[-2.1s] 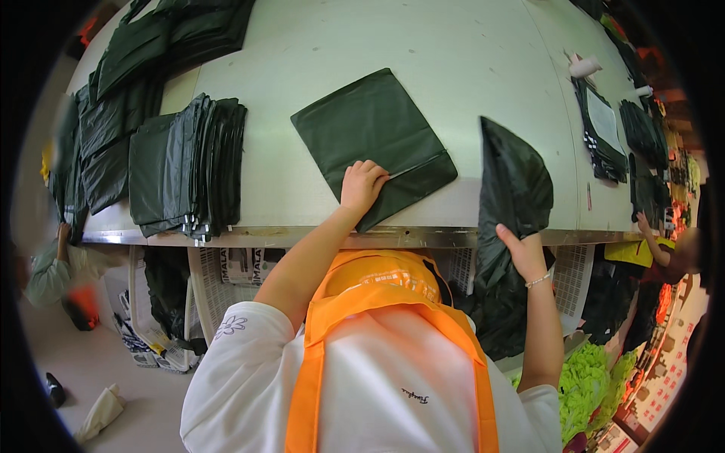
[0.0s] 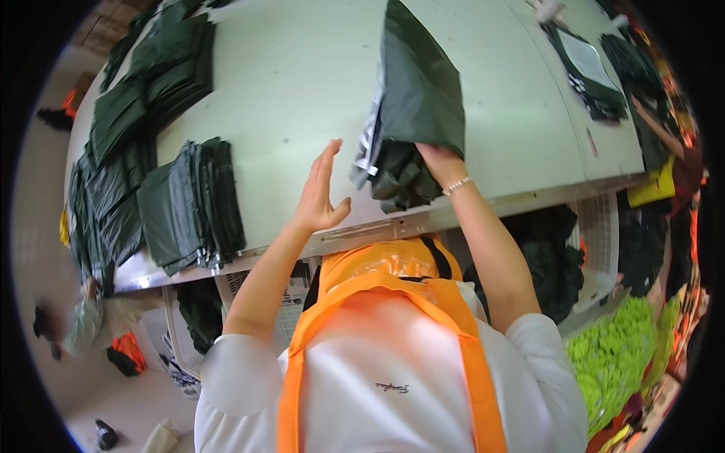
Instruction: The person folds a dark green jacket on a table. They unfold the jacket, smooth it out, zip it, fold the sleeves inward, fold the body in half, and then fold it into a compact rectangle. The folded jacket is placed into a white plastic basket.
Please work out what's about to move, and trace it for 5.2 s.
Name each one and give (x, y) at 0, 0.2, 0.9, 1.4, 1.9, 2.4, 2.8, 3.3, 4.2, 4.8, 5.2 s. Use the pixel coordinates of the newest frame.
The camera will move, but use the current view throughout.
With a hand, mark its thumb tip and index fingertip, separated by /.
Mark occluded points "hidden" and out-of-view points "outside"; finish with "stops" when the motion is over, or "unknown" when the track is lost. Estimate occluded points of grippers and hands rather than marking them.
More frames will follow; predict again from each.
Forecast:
folded dark green jacket: (404, 168) (397, 160) (359, 162) (363, 168) (379, 145) (362, 156) (375, 156) (371, 161) (382, 131) (413, 116) (410, 105)
dark green zip pouch with printed label: (417, 96) (406, 87) (367, 106) (372, 113) (374, 100) (363, 105) (371, 106) (370, 110) (370, 94) (377, 94) (368, 85)
left hand: (355, 191)/(349, 144) (349, 171)/(355, 131) (365, 187)/(364, 172) (367, 184)/(368, 174) (365, 172)/(366, 163) (363, 180)/(365, 170) (370, 183)/(370, 172) (371, 185)/(371, 173) (384, 200)/(379, 181) (407, 146)/(433, 117) (398, 125)/(438, 109)
right hand: (405, 133)/(417, 108) (399, 118)/(414, 92) (369, 136)/(370, 129) (360, 143)/(370, 141) (421, 183)/(422, 170) (372, 124)/(384, 114) (408, 129)/(416, 127) (405, 146)/(407, 142) (398, 169)/(395, 156) (402, 167)/(394, 167) (401, 161)/(391, 159)

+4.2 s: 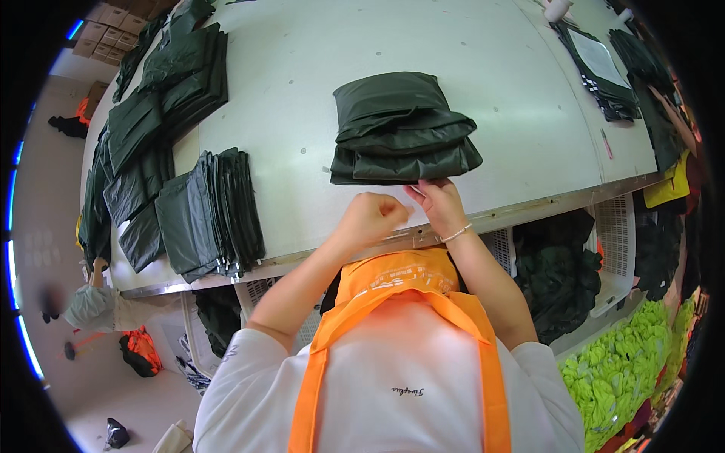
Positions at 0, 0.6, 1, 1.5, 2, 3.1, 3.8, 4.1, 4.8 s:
folded dark green jacket: (406, 142) (436, 128) (433, 116) (452, 117) (467, 147) (487, 135) (485, 153) hidden hidden
dark green zip pouch with printed label: (393, 104) (396, 106) (387, 97) (394, 107) (406, 124) (429, 135) (427, 175) (424, 174) (429, 199)
left hand: (407, 211)/(402, 193) (430, 158)/(456, 130) (421, 137)/(461, 121) (433, 137)/(432, 83) (441, 169)/(455, 156) (470, 187)/(484, 153) (477, 151)/(470, 120) (470, 157)/(461, 146) (443, 143)/(433, 127)
right hand: (421, 180)/(418, 167) (426, 179)/(417, 178) (424, 172)/(415, 170) (444, 170)/(436, 159) (491, 160)/(491, 160) (482, 197)/(482, 196) (497, 144)/(496, 135) (467, 139)/(466, 141) (452, 139)/(454, 144)

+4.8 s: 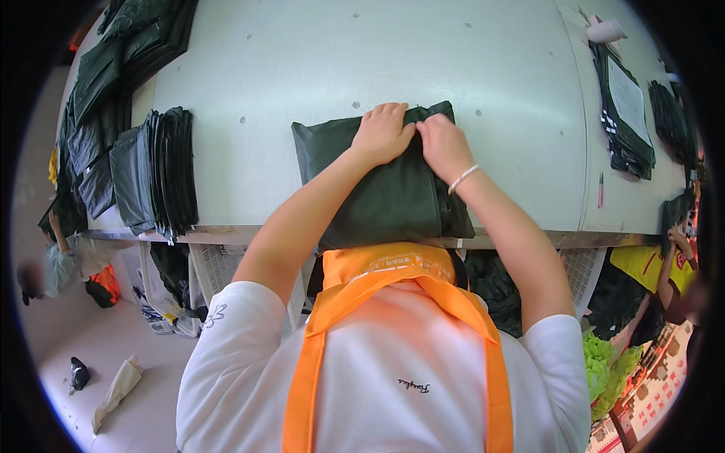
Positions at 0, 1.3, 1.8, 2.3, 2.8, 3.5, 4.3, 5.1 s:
dark green zip pouch with printed label: (383, 181) (394, 171) (392, 175) (389, 144) (404, 150) (233, 235) stops
left hand: (411, 126)/(405, 105) (425, 106)/(417, 108) (421, 108)/(411, 108) (442, 83)/(434, 83) (340, 226)/(303, 208) (233, 305)/(235, 310) (378, 218)/(384, 193) (409, 213)/(397, 174)
right hand: (422, 125)/(423, 131) (430, 103)/(432, 105) (450, 183)/(451, 181) (455, 226)/(454, 215) (451, 189)/(450, 181) (261, 270)/(252, 246) (434, 274)/(431, 275) (485, 289)/(482, 287)

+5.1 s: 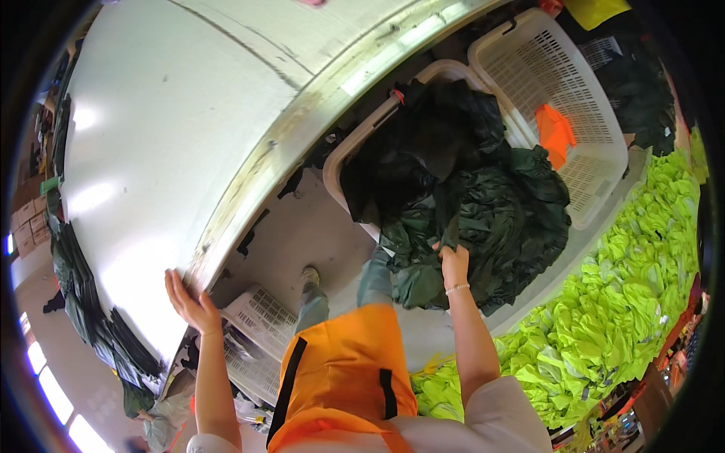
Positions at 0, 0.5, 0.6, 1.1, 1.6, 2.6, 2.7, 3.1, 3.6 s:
loose dark green jacket: (470, 226) (472, 291) (481, 279) (448, 247) (448, 247) (465, 222) (466, 223) (469, 221) (460, 209)
pink thread snips: (303, 3) (303, 3) (303, 3) (303, 3) outside (477, 183) (477, 187) (452, 221) (492, 201)
crumpled blackish-green garment: (419, 142) (419, 142) (419, 142) (419, 142) (419, 142) (422, 156) (424, 148) (424, 147) (413, 139)
left hand: (201, 291)/(174, 272) (420, 275)/(420, 276) (425, 275)/(422, 269) (304, 270)/(308, 268) (343, 266)/(347, 265) (435, 200)/(420, 178) (440, 167)/(415, 168) (403, 140)/(404, 165) (458, 250)/(466, 242)
right hand: (443, 247)/(437, 247) (500, 351)/(493, 342) (550, 328)/(546, 318) (541, 166)/(552, 144) (372, 19)/(372, 7) (472, 178)/(466, 179) (472, 183)/(465, 184) (445, 219)/(440, 222) (527, 206)/(512, 191)

